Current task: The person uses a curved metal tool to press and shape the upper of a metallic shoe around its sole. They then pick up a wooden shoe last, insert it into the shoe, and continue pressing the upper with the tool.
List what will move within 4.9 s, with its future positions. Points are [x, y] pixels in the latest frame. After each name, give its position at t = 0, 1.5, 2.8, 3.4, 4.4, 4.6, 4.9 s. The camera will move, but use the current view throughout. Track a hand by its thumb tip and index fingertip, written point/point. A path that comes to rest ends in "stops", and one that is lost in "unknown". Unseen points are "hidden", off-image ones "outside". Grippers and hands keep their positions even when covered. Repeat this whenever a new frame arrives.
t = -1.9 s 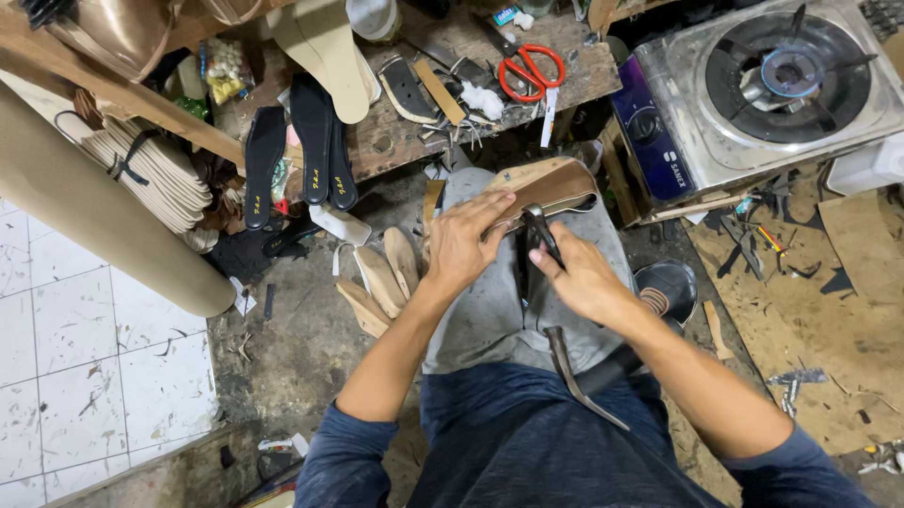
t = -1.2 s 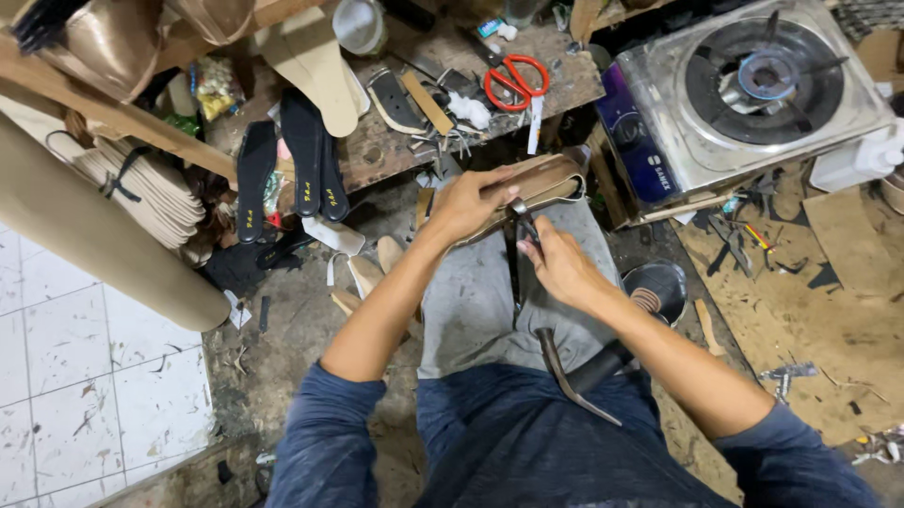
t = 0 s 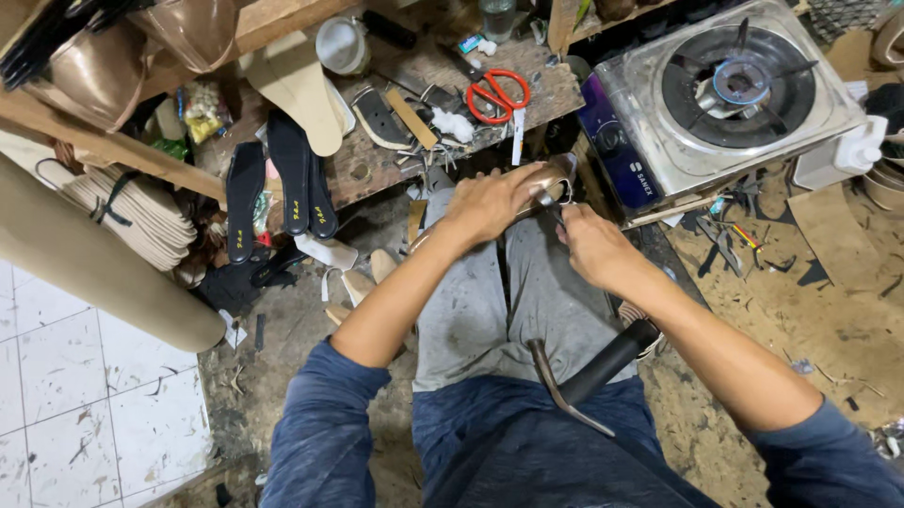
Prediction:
metallic bronze shoe on a wooden last: [520, 196] [515, 207] [514, 203] [513, 202] [512, 203] [509, 215] [523, 217]
black metal lasting pincers: [557, 213] [495, 271] [494, 266] [498, 264] [502, 386] stops
curved metal hammer with black handle: [579, 387] [579, 387] [579, 387] [579, 387] [579, 390] [592, 397] [657, 310]
left hand: [533, 187]/[539, 158] [477, 263]/[485, 209] [470, 238]/[477, 202] [477, 231]/[479, 198] [491, 228]/[481, 194] [479, 276]/[466, 215] [491, 259]/[487, 219]
right hand: [567, 235]/[569, 221] [500, 281]/[510, 267] [523, 284]/[524, 261] [518, 272]/[523, 257] [600, 380]/[569, 330] [642, 397]/[599, 371] [660, 357]/[652, 327]

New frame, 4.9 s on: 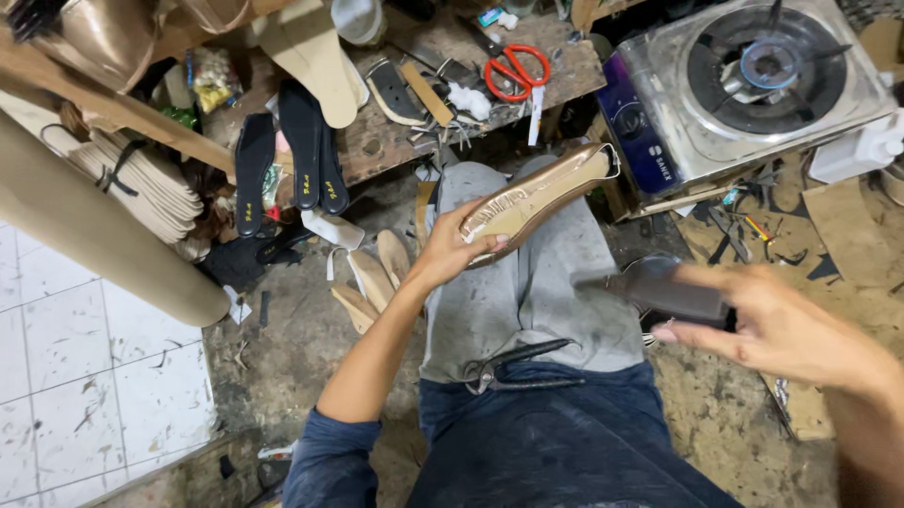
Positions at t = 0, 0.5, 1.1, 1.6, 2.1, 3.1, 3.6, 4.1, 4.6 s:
metallic bronze shoe on a wooden last: [537, 199] [542, 194] [547, 192] [537, 199] [535, 201] [558, 206] [683, 157] [817, 57] [806, 58]
curved metal hammer with black handle: [671, 296] [576, 243] [560, 249] [595, 213] [620, 194] [599, 386] stops
left hand: [502, 241]/[499, 200] [504, 243]/[497, 200] [505, 243]/[502, 202] [502, 242]/[498, 204] [502, 242]/[497, 204] [519, 246]/[517, 197] [506, 240]/[501, 205] [482, 244]/[490, 230] [483, 245]/[494, 230]
right hand: [671, 344]/[664, 313] [552, 268]/[554, 248] [538, 261]/[548, 246] [578, 234]/[582, 217] [601, 211]/[608, 185] [605, 320]/[612, 307] [722, 175]/[652, 158] [782, 118]/[877, 60] [778, 119]/[874, 53]

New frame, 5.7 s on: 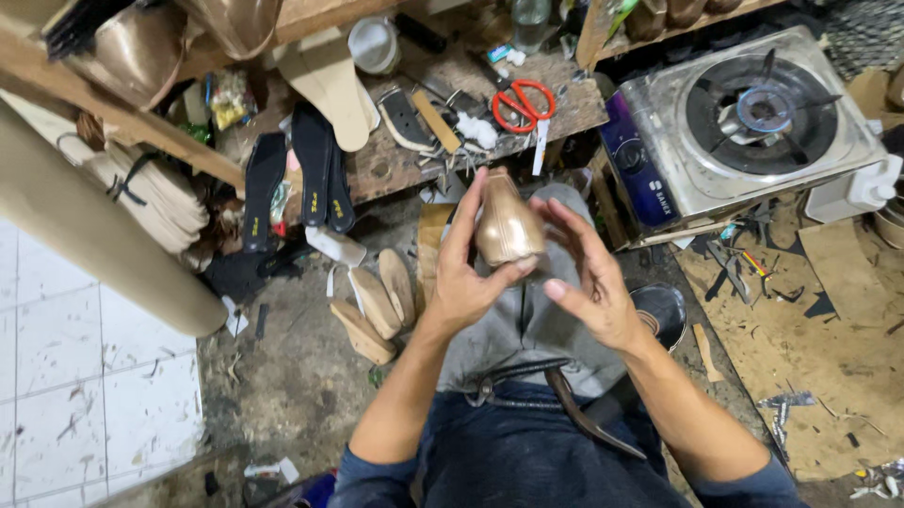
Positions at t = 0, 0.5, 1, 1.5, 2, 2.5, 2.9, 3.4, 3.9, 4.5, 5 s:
metallic bronze shoe on a wooden last: [506, 222] [508, 297] [476, 253] [520, 276] [529, 295] [530, 287] [532, 287] [541, 293] stops
black metal lasting pincers: [516, 385] [516, 385] [516, 385] [553, 344] [578, 297] [580, 252] [566, 232] [571, 245] [568, 228] [572, 227] [573, 240]
left hand: [522, 265]/[479, 187] [512, 307]/[471, 235] [504, 280]/[441, 209] [538, 271]/[512, 191] [525, 215]/[549, 232] [540, 189]/[553, 220] [536, 185]/[545, 213] [546, 193]/[553, 220] [540, 192]/[553, 218] [543, 193]/[551, 220] [544, 199]/[551, 225]
right hand: [549, 289]/[555, 209] [529, 312]/[526, 272] [515, 340]/[519, 319] [550, 351]/[537, 346] [580, 324]/[561, 313] [567, 277]/[579, 275] [600, 260]/[595, 239] [616, 274]/[611, 259] [618, 252]/[608, 235] [620, 252]/[611, 238] [612, 275]/[606, 258]

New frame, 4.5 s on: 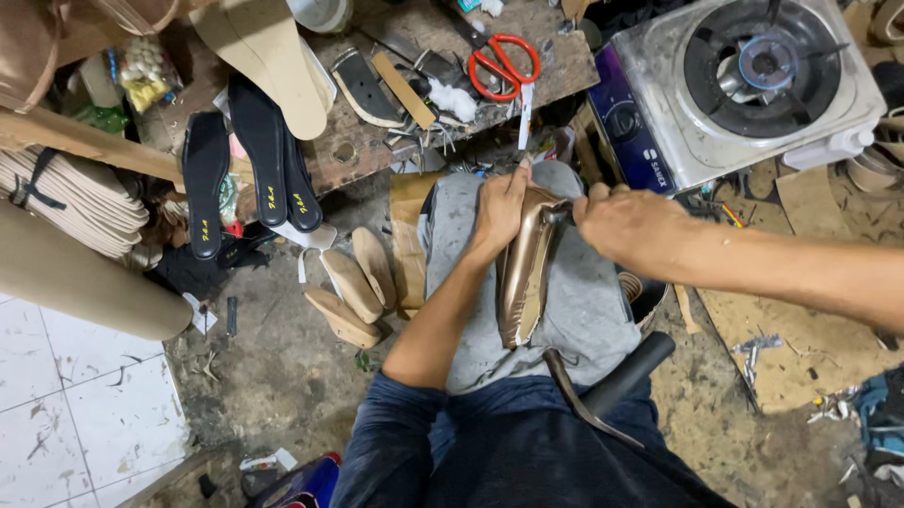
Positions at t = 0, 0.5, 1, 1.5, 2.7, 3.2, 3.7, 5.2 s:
metallic bronze shoe on a wooden last: [525, 268] [525, 271] [523, 268] [518, 267] [493, 216] [483, 233] [478, 241] [465, 270]
black metal lasting pincers: [566, 212] [565, 223] [571, 215] [567, 213] [539, 237] [531, 259] [500, 274] [474, 304]
left hand: [526, 162]/[535, 189] [527, 168]/[535, 194] [524, 167]/[538, 195] [513, 164]/[527, 190] [459, 119]/[494, 159] [443, 151]/[469, 188] [435, 171]/[457, 209] [386, 223]/[409, 256]
right hand: [613, 228]/[603, 212] [604, 250]/[596, 232] [613, 236]/[599, 219] [599, 234]/[591, 219] [587, 261]/[574, 233] [551, 275]/[554, 259] [535, 292]/[531, 272] [482, 324]/[491, 303]

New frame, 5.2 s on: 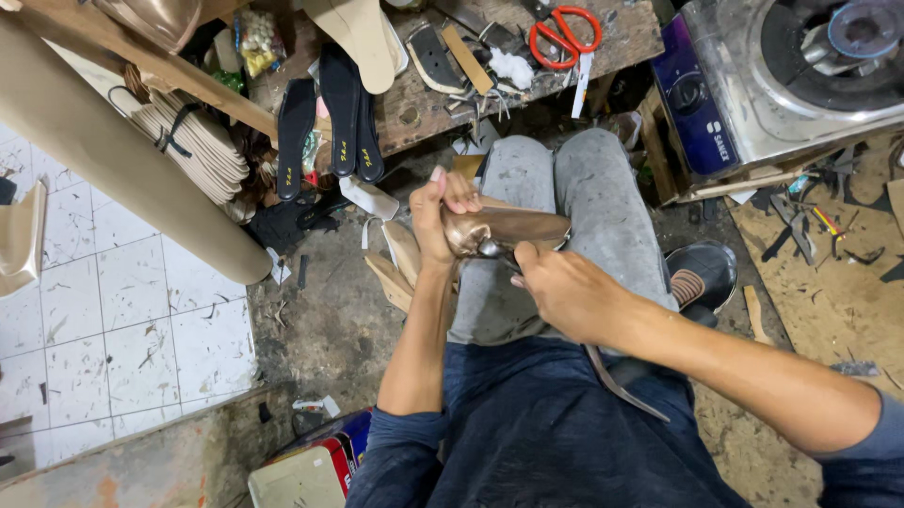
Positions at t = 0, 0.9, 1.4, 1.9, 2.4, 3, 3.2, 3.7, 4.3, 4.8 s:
metallic bronze shoe on a wooden last: [506, 230] [503, 230] [505, 230] [542, 197] [591, 193] [591, 191] [579, 195] [588, 193] stops
black metal lasting pincers: [508, 257] [507, 259] [504, 254] [563, 346] stops
curved metal hammer with black handle: [623, 378] [623, 378] [623, 378] [639, 359] [708, 319] [559, 201] [639, 214] [596, 211] [649, 220] [584, 246]
left hand: [437, 177]/[455, 212] [432, 178]/[451, 215] [428, 177]/[446, 210] [432, 148]/[450, 164] [483, 141]/[504, 163] [480, 146]/[502, 167] [480, 149]/[501, 167] [480, 145]/[501, 165] stops
right hand: [516, 282]/[528, 264] [507, 284]/[521, 277] [499, 277]/[520, 277] [645, 368]/[643, 316] [708, 358]/[694, 331] [545, 216]/[547, 183] [581, 241]/[586, 215] [557, 230]/[564, 210] [586, 240]/[592, 217] [575, 245]/[565, 211]

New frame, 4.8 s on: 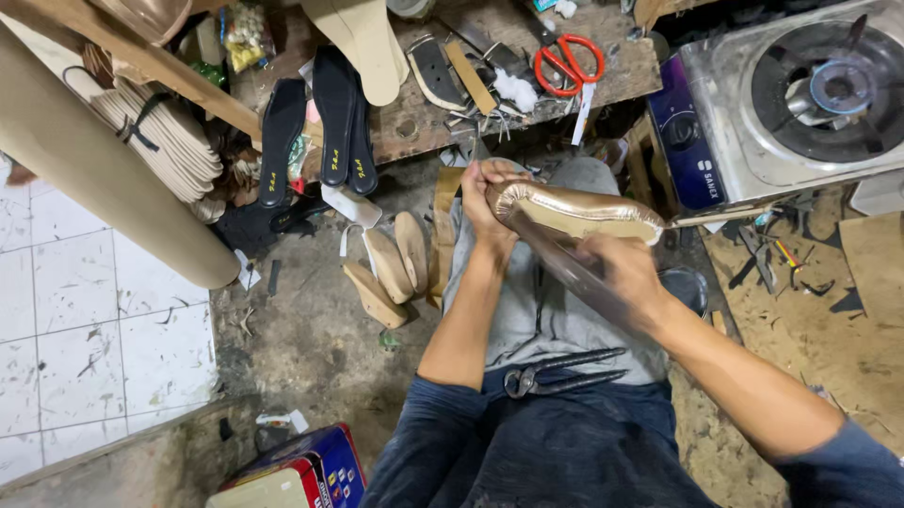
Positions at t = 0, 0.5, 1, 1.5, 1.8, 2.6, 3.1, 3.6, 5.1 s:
metallic bronze shoe on a wooden last: [579, 216] [562, 199] [549, 202] [557, 207] [542, 203] [554, 202] [550, 202] [558, 196] [498, 159]
curved metal hammer with black handle: [582, 275] [641, 207] [696, 229] [697, 193] [639, 225] [623, 219] [639, 222] [698, 252] [649, 377]
left hand: [471, 158]/[494, 179] [540, 187]/[501, 166] [567, 225]/[581, 158] [573, 224]/[564, 177] [572, 222]/[558, 179] [583, 224]/[563, 182] [580, 220]/[561, 179] [582, 221]/[561, 177] [505, 149]/[428, 82]
right hand: [568, 270]/[561, 237] [609, 215]/[626, 192] [654, 245]/[656, 258] [683, 219]/[672, 243] [629, 240]/[646, 232] [610, 247]/[629, 233] [631, 239]/[636, 235] [658, 249]/[657, 242] [533, 405]/[531, 378]

